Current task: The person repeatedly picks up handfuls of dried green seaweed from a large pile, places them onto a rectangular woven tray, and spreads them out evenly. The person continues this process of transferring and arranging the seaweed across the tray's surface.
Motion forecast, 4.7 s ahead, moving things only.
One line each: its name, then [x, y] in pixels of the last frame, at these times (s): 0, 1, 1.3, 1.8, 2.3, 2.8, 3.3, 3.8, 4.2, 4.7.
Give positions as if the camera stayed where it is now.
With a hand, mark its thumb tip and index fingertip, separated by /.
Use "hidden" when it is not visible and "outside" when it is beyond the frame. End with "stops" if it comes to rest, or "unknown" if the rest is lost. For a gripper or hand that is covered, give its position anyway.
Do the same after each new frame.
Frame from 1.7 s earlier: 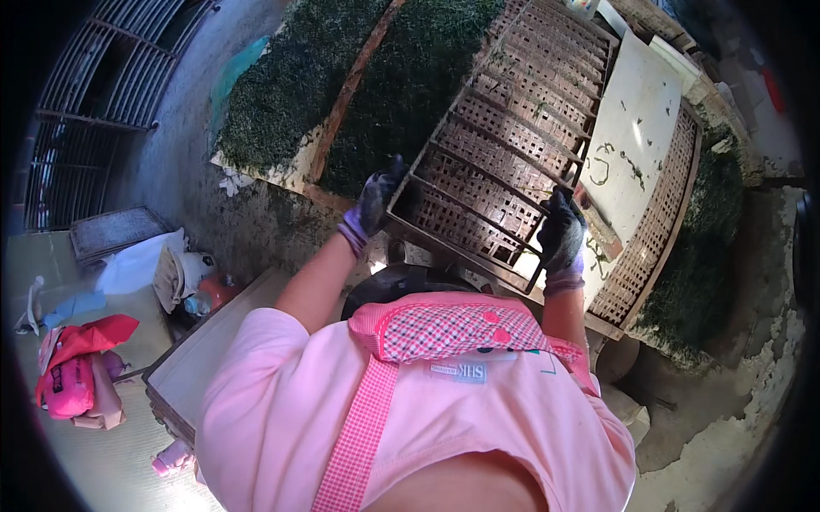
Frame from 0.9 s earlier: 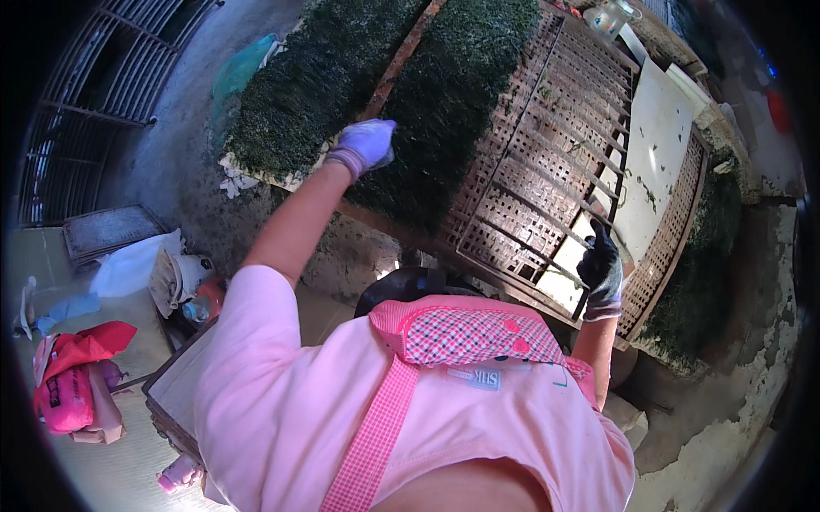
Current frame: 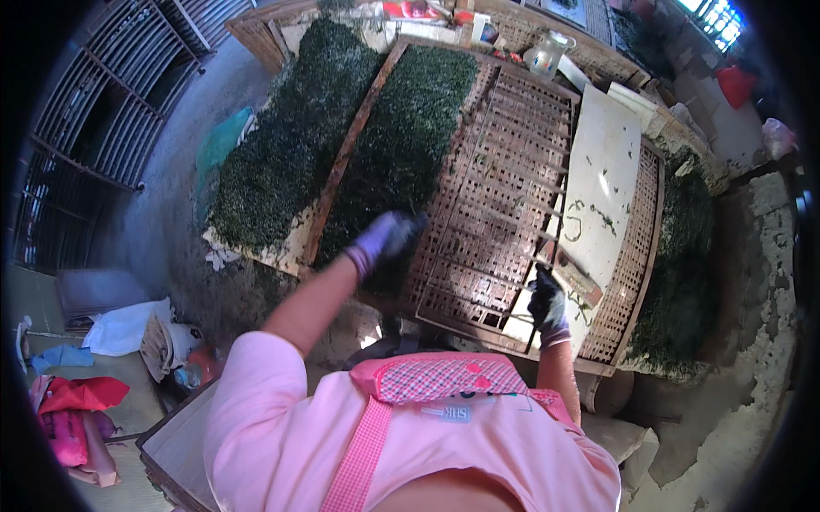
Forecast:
metal frame with crossbars: [497, 205] [476, 197] [476, 196] [494, 189] [481, 184] [481, 184] [481, 184] [481, 191] [483, 193] [480, 180]
long white board: [598, 205] [598, 205] [598, 205] [598, 205] [592, 234] [430, 180] [377, 162] [391, 155] stops
reddish wooden block: [571, 273] [571, 273] [571, 273] [571, 273] [571, 273] [571, 273] [571, 273] [357, 204] [363, 213] [362, 216]
left hand: [421, 219]/[418, 235] [409, 289]/[417, 308] [398, 306]/[408, 313] [477, 312]/[484, 309] [517, 264]/[518, 271] [375, 248]/[374, 264] [321, 227]/[320, 237] [342, 205]/[316, 185] [353, 194]/[322, 185] [342, 191]/[331, 187]
right hand: [535, 282]/[537, 265] [500, 222]/[504, 222] [450, 163]/[452, 163] [632, 307]/[648, 306] [588, 316]/[578, 311] [474, 296]/[476, 289] [400, 267]/[406, 260] [512, 248]/[530, 223] [509, 247]/[520, 230] [507, 250]/[519, 228]

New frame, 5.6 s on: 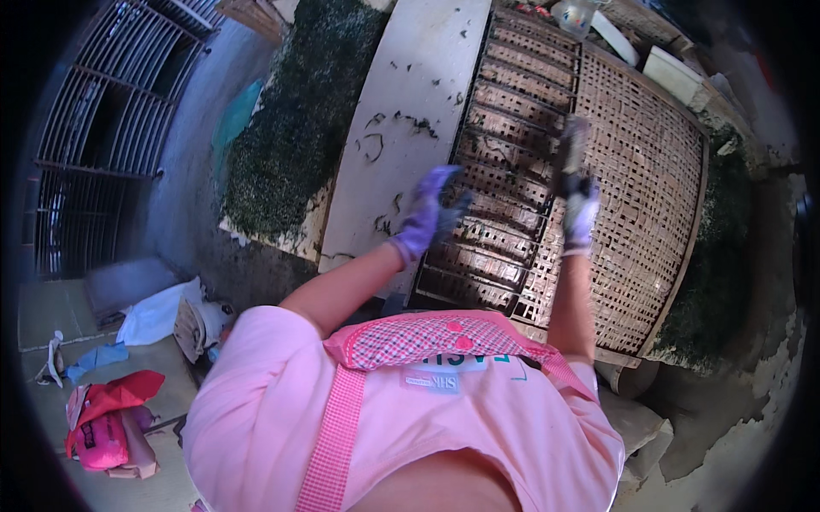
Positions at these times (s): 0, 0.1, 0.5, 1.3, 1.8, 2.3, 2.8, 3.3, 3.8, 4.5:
reddish wooden block: [573, 156] [588, 131] [595, 142] stops
handful of green seaweed: hidden hidden hidden [280, 188] [206, 114] [198, 106] [164, 121] [144, 134] [223, 139] [155, 95]
left hand: [460, 199]/[448, 169] [402, 230]/[387, 196] [404, 254]/[404, 216] [284, 218]/[296, 217] [207, 182]/[218, 172] [216, 122]/[230, 110] [148, 101]/[164, 100] [130, 122]/[152, 107] [212, 126]/[223, 116] [141, 65]/[150, 61]
right hand: [561, 178]/[578, 169] [574, 146]/[580, 145] [478, 133]/[486, 140] [272, 177]/[264, 163] [195, 104]/[195, 86] [184, 83]/[193, 85] [242, 149]/[226, 125] [232, 129]/[226, 118] [260, 173]/[239, 149] [177, 116]/[179, 115]

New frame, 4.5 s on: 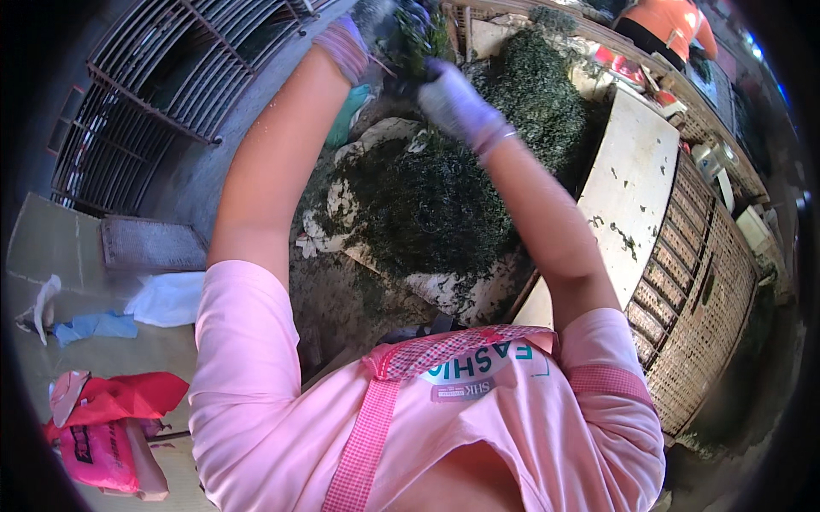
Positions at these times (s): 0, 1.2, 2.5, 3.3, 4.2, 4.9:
handful of green seaweed: [413, 45] [681, 256] [690, 185] [698, 187] stops
left hand: outside [700, 260]/[690, 270] [679, 167]/[680, 156] [682, 160]/[681, 144] [587, 166]/[574, 167] [611, 195]/[603, 172]
right hand: [430, 96]/[419, 93] [713, 240]/[701, 221] [719, 200]/[718, 195] [690, 224]/[703, 211] [688, 217]/[699, 208] [687, 218]/[698, 208]

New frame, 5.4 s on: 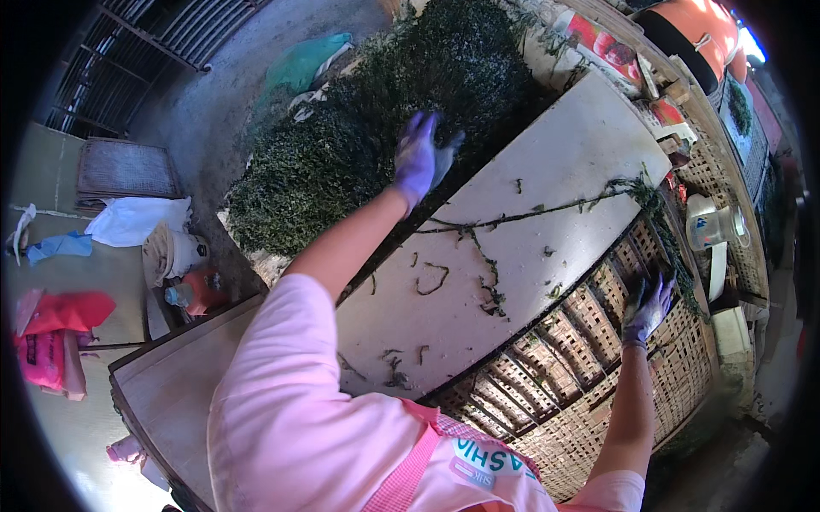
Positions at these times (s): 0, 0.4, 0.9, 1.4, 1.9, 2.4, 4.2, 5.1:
handful of green seaweed: [664, 230] [664, 230] [664, 230] [664, 230] [671, 252] [663, 228] [672, 240] [648, 224]
handful of green seaweed: hidden [408, 153] [410, 105] [714, 182] [667, 236] hidden hidden hidden
left hand: [451, 140]/[443, 126] [407, 148]/[410, 141] [402, 73]/[412, 74] [724, 140]/[734, 148] [658, 214]/[677, 220] [649, 213]/[653, 190] [705, 221]/[704, 223] [679, 274]/[686, 272]
right hand: [643, 278]/[660, 266] [643, 280]/[658, 267] [638, 273]/[657, 264] [720, 252]/[723, 226] [681, 268]/[693, 244] [649, 246]/[662, 221] [643, 233]/[642, 219] [640, 242]/[649, 241]

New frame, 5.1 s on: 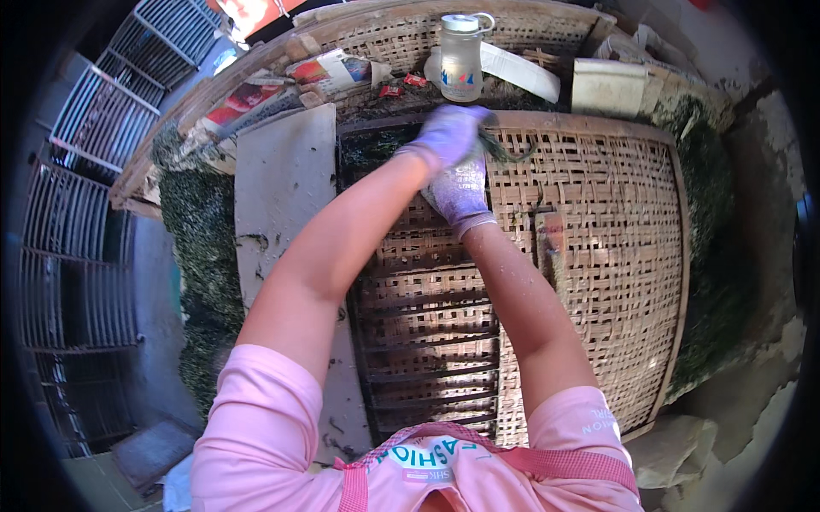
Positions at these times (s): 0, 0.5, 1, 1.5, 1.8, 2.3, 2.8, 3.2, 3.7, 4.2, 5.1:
reddish wooden block: [552, 256] [552, 256] [552, 256] [552, 256] [552, 256] [552, 256] [552, 256] [558, 266] [388, 142] [409, 144] [409, 144]
handful of green seaweed: [410, 147] [417, 137] [411, 139] [417, 141] [397, 142] [419, 136] [418, 135] [428, 135] hidden hidden hidden
left hand: [491, 136]/[501, 123] [378, 133]/[378, 113] [304, 155]/[307, 158] [361, 156]/[350, 131] [360, 156]/[357, 131] [375, 164]/[383, 144] [380, 162]/[392, 142] [377, 162]/[384, 141] [372, 152]/[357, 137] [339, 381]/[315, 351] [249, 419]/[235, 409]
right hand: [437, 160]/[450, 146] [430, 166]/[423, 136] [453, 155]/[455, 140] [477, 153]/[462, 108] [424, 143]/[406, 130] [441, 168]/[422, 138] [448, 164]/[431, 137] [563, 269]/[583, 261] [429, 160]/[426, 122] [415, 217]/[427, 174] [246, 374]/[221, 360]

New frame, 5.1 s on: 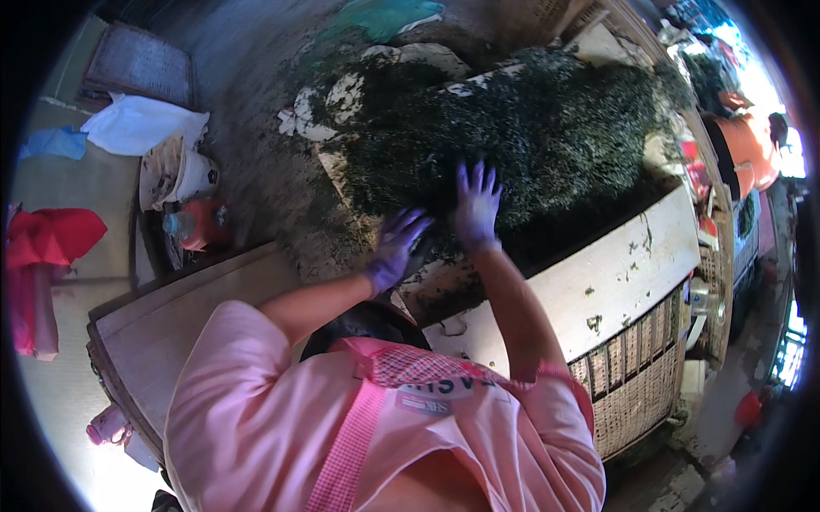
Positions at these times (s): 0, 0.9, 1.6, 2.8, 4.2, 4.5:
handful of green seaweed: [455, 179] [637, 111] [540, 38] [540, 123] [701, 160] [652, 353]
left hand: [425, 238]/[427, 214] [549, 97]/[565, 96] outside/[565, 8] [567, 97]/[570, 115] [736, 174]/[728, 174] [673, 357]/[668, 362]
right hand: [465, 203]/[468, 165] [656, 19]/[656, 9] [534, 145]/[534, 131] [494, 176]/[512, 134] [556, 227]/[564, 211] [677, 345]/[675, 329]

